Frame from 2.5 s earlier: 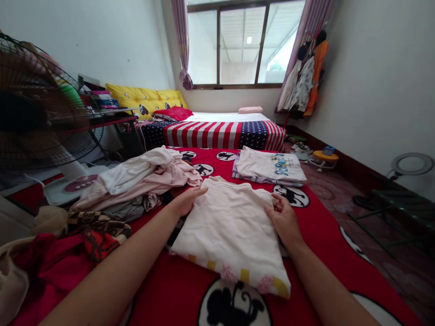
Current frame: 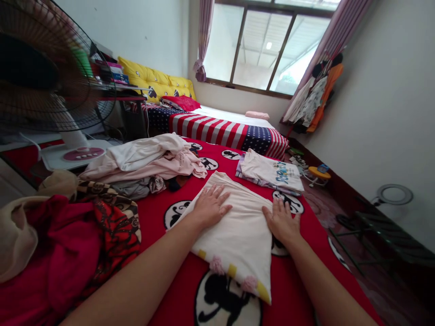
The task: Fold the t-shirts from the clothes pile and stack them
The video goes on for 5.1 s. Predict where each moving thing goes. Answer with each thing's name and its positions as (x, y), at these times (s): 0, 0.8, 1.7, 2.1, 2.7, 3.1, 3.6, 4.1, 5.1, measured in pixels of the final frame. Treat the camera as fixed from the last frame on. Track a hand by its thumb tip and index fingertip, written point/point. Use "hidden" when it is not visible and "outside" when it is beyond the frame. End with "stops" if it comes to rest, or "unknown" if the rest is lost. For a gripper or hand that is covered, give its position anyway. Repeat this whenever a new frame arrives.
cream t-shirt with yellow letters: (235, 231) (231, 228) (229, 228) (234, 230) (236, 224) (231, 219) stops
left hand: (231, 205)/(230, 193) (231, 206)/(231, 194) (222, 199)/(219, 187) (223, 200)/(219, 187) (218, 209)/(215, 193) (231, 222)/(234, 206) (234, 227)/(237, 211) outside/(278, 282) (254, 278)/(270, 286)
right hand: (263, 206)/(274, 197) (220, 177)/(218, 175) (218, 172)/(221, 171) (248, 207)/(251, 195) (278, 229)/(285, 216) (234, 227)/(237, 207) (246, 210)/(250, 197) (284, 210)/(283, 202) (275, 206)/(275, 207)

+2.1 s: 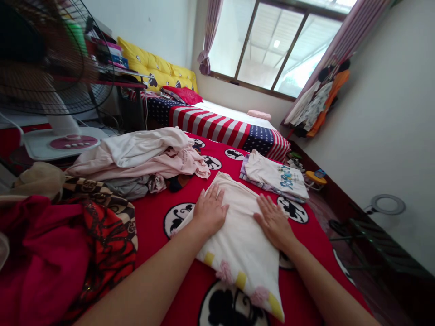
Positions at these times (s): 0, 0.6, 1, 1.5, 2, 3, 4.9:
cream t-shirt with yellow letters: (238, 237) (240, 232) (237, 227) (237, 228) (237, 228) (237, 229) (239, 186)
left hand: (227, 204)/(223, 190) (222, 214)/(219, 196) (237, 231)/(240, 212) (240, 236)/(242, 218) outside/(290, 304) (263, 297)/(280, 307) (195, 184)/(208, 187)
right hand: (254, 214)/(256, 200) (284, 239)/(290, 225) (242, 238)/(243, 214) (252, 217)/(255, 202) (290, 219)/(289, 210) (281, 214)/(281, 215) (266, 138)/(249, 129)

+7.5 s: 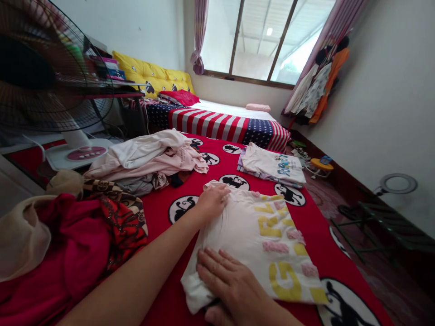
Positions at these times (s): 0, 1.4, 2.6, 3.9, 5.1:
cream t-shirt with yellow letters: (250, 241) (243, 248) (241, 244) stops
left hand: (230, 202)/(238, 195) (246, 220)/(228, 190) (212, 182)/(210, 175) (215, 183)/(211, 180) (229, 201)/(227, 183)
right hand: (205, 324)/(194, 271) (241, 209)/(244, 194) (253, 205)/(257, 192) stops

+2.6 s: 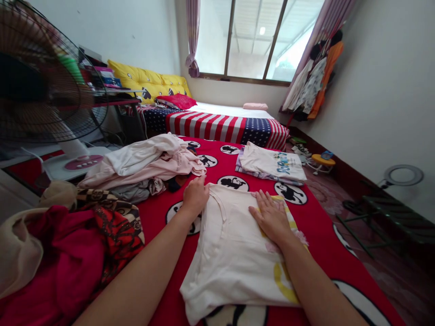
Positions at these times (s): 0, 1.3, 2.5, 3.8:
left hand: (209, 185)/(208, 178) (212, 186)/(208, 183) (228, 203)/(225, 185) (248, 238)/(242, 208)

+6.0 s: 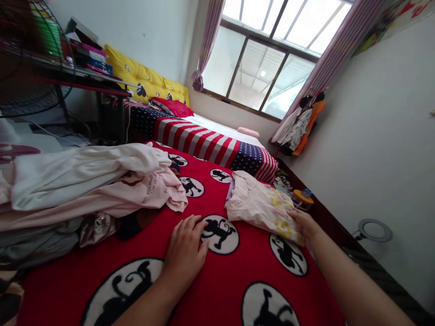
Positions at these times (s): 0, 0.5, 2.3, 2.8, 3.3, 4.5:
cream t-shirt with yellow letters: hidden hidden (268, 200) (256, 200) (260, 198) (274, 212)
left hand: (204, 237)/(208, 223) (205, 238)/(209, 228) (206, 239)/(210, 228) (206, 239)/(210, 229) (206, 239)/(210, 229) (205, 236)/(209, 232)

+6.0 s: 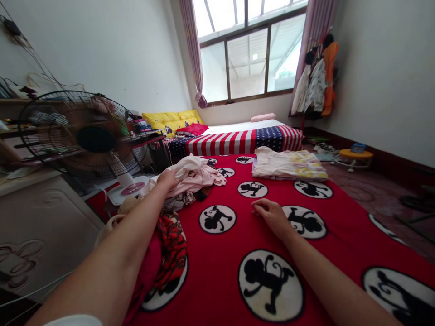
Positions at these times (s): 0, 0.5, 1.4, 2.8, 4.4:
white t-shirt with blue Chinese characters: (178, 169) (190, 159) (262, 204) (264, 199) (270, 232)
left hand: (184, 179)/(178, 173) (190, 149)/(185, 147) (237, 185)/(239, 181) (205, 180)/(203, 179) (215, 185)/(215, 184)

